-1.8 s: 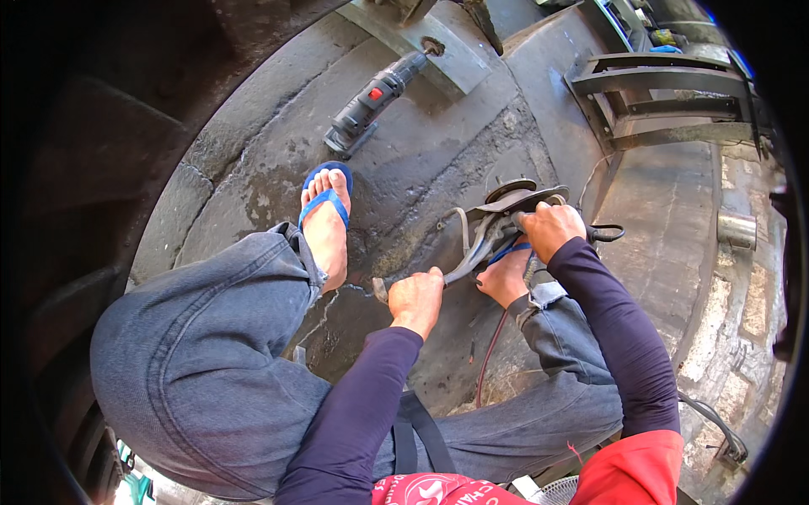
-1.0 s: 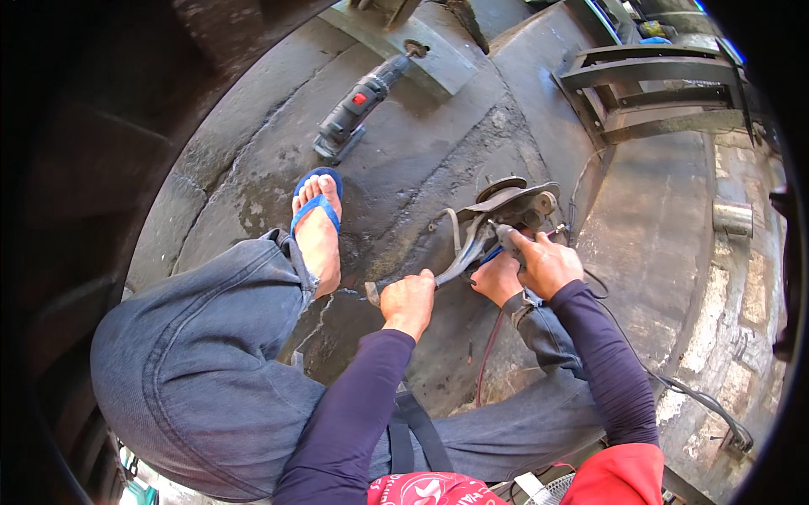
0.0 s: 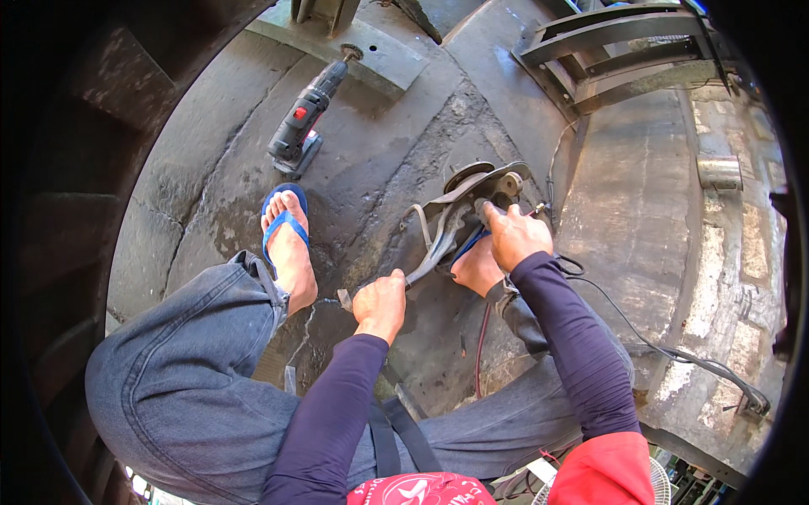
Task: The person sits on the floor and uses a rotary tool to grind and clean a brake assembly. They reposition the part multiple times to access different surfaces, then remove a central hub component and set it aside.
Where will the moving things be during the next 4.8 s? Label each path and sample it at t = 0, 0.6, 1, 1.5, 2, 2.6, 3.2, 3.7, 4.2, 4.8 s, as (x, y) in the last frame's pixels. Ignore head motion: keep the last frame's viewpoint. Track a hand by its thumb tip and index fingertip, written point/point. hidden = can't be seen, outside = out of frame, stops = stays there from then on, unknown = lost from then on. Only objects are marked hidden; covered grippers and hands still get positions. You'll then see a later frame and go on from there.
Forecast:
metal steering knuckle and brake hub assembly: (456, 210) (458, 210) (458, 210) (464, 201) (463, 203) (469, 200) (468, 194) (467, 193) (462, 194) (455, 195)
grey corded rotary tool: (496, 220) (492, 216) (485, 239) (462, 287) (455, 289) (478, 270) (479, 267) (471, 271) (468, 256) (464, 242)
left hand: (393, 289)/(392, 286) (396, 287)/(395, 285) (394, 288)/(394, 285) (382, 288)/(383, 281) (382, 291)/(382, 283) (383, 282)/(386, 271) (376, 279)/(379, 268) (372, 279)/(377, 264) (352, 255)/(359, 244) (344, 250)/(349, 244)
right hand: (501, 234)/(490, 204) (495, 224)/(491, 202) (485, 247)/(482, 224) (467, 325)/(460, 275) (462, 325)/(458, 275) (472, 296)/(484, 253) (476, 294)/(484, 255) (476, 300)/(476, 256) (472, 288)/(469, 246) (464, 276)/(468, 231)

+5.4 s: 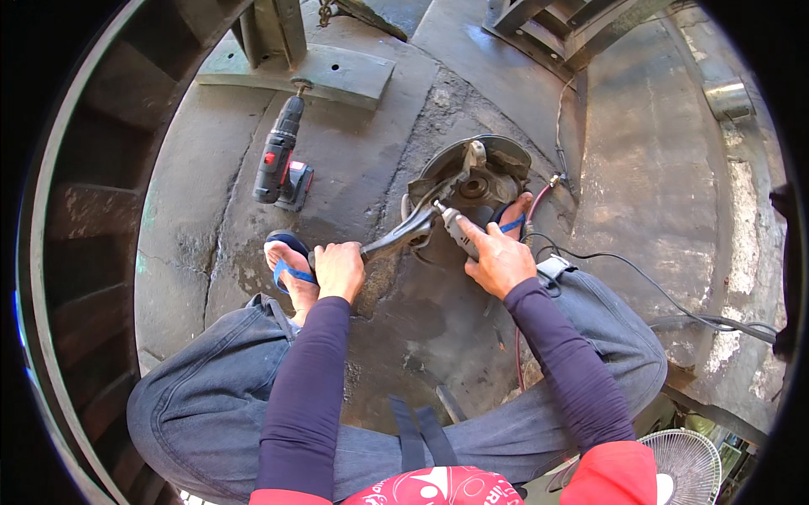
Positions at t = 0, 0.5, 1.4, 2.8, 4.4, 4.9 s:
grey corded rotary tool: (464, 234) (467, 224) (478, 227) hidden (404, 262) (397, 267)
small dark metal scraper: hidden hidden hidden hidden (468, 189) (448, 193)
left hand: (352, 261)/(355, 259) (352, 262)/(355, 248) (428, 239)/(417, 227) (424, 258)/(410, 251) (420, 246)/(419, 246) (410, 247)/(411, 244)
right hand: (475, 265)/(465, 221) (483, 250)/(471, 209) (476, 255)/(486, 210) (490, 298)/(497, 293) (459, 190)/(458, 179) (446, 193)/(447, 187)

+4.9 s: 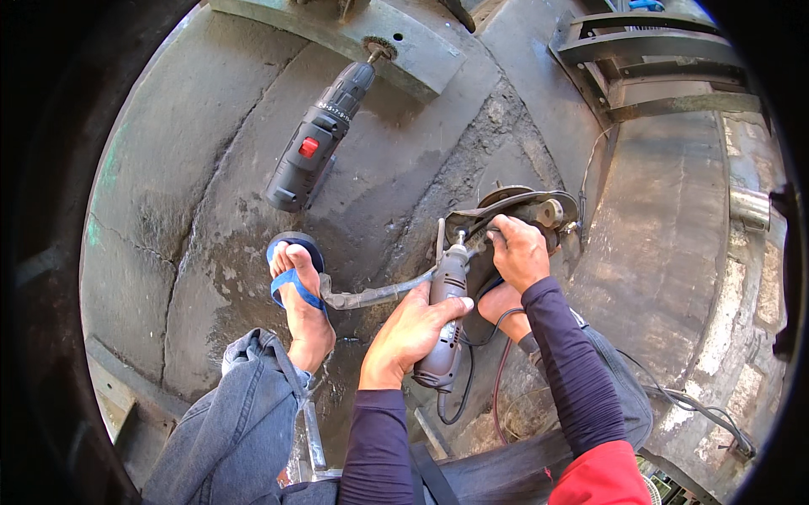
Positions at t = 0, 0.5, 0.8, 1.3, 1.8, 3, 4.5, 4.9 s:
grey corded rotary tool: (444, 316) (446, 313) (447, 315) (446, 314) (448, 319) (449, 318) (456, 314) (466, 306)
small dark metal scraper: (496, 235) (501, 228) (496, 230) (491, 237) (501, 227) (500, 247) (513, 249) (530, 247)
left hand: (469, 303)/(458, 290) (471, 301)/(459, 292) (471, 302)/(460, 294) (470, 302)/(460, 293) (472, 305)/(461, 296) (471, 305)/(461, 303) (478, 301)/(467, 299) (493, 296)/(475, 285)
right hand: (493, 233)/(496, 228) (501, 226)/(500, 219) (495, 227)/(495, 221) (486, 232)/(492, 228) (498, 226)/(498, 216) (498, 260)/(495, 242) (512, 252)/(513, 240) (529, 249)/(534, 256)

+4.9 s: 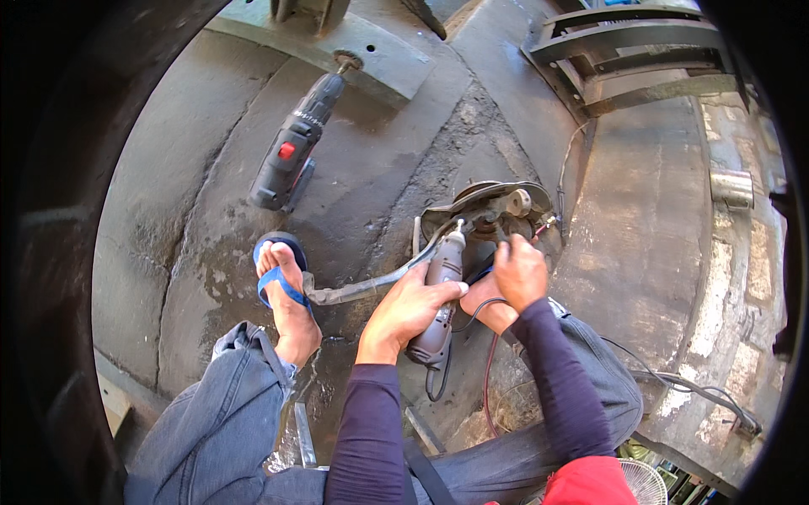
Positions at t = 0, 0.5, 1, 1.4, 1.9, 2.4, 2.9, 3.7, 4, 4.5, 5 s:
grey corded rotary tool: (439, 297) (461, 260) (472, 260) (466, 264) (469, 264) (470, 263) (451, 269) stops
small dark metal scraper: (503, 237) (519, 291) (511, 298) (513, 292) (521, 239) (525, 242) (509, 225) (516, 224) (503, 236) (505, 225) (497, 225)
left hand: (464, 284)/(448, 276) (491, 268)/(460, 248) (500, 269)/(469, 249) (490, 268)/(460, 248) (492, 266)/(463, 251) (494, 262)/(465, 251) (474, 273)/(445, 257) (474, 271)/(445, 254) (474, 274)/(448, 257) (472, 274)/(442, 253) (465, 276)/(436, 261)
right hand: (502, 240)/(509, 247) (520, 299)/(520, 300) (515, 304)/(516, 305) (516, 303)/(516, 298) (525, 250)/(527, 239) (517, 234)/(523, 234) (503, 218)/(509, 223) (509, 229)/(518, 221) (499, 234)/(507, 237) (500, 221)/(506, 227) (492, 219)/(501, 220)

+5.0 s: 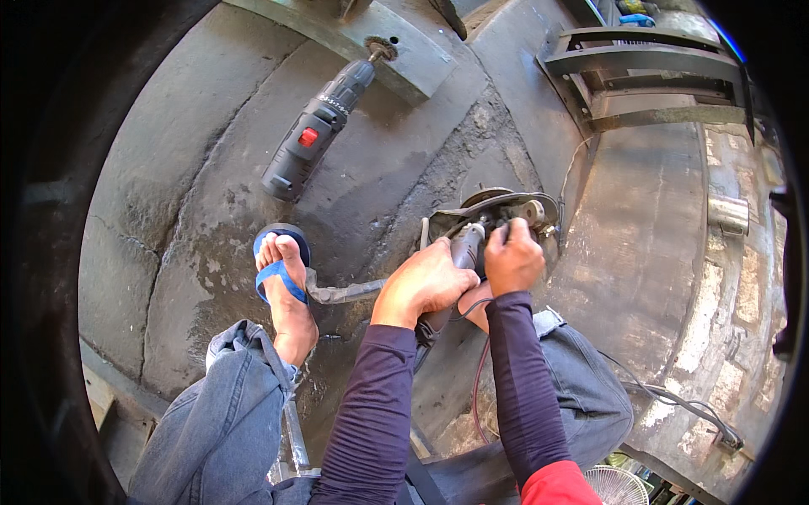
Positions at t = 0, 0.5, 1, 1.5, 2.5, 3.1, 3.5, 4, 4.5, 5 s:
left hand: (474, 282)/(442, 264) (473, 283)/(445, 264) (474, 285)/(445, 265) (476, 290)/(450, 267) (481, 285)/(453, 269) (484, 283)/(455, 271) (482, 276)/(459, 272) (486, 284)/(456, 263) (487, 282)/(455, 267) (482, 277)/(460, 273)
right hand: (500, 226)/(509, 228) (504, 220)/(513, 224) (506, 222)/(513, 223) (533, 220)/(525, 212) (526, 221)/(522, 216) (518, 223)/(522, 223) (522, 225)/(520, 221) (519, 224)/(516, 217) (532, 220)/(527, 212) (528, 216)/(526, 210)

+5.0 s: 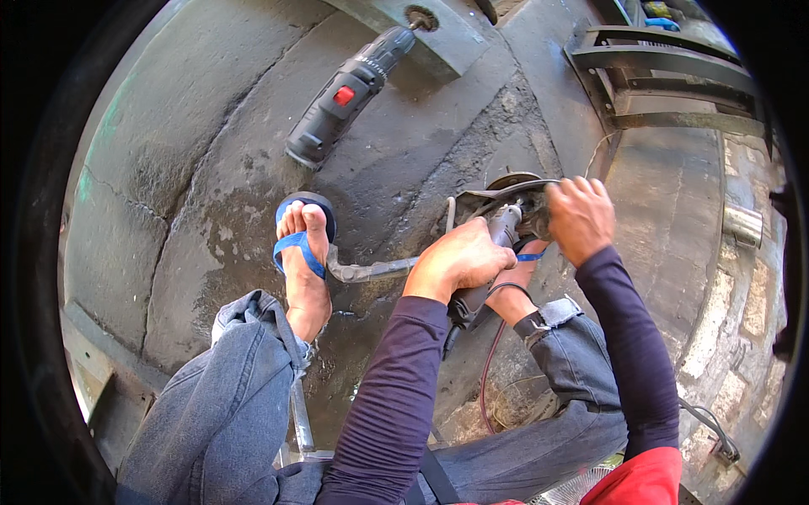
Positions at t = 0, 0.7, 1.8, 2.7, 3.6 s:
left hand: (508, 259)/(483, 254) (501, 266)/(470, 245) (504, 263)/(471, 243) (510, 265)/(480, 240) (512, 264)/(484, 237)
right hand: (555, 202)/(553, 195) (533, 216)/(545, 216) (550, 220)/(557, 221) stops

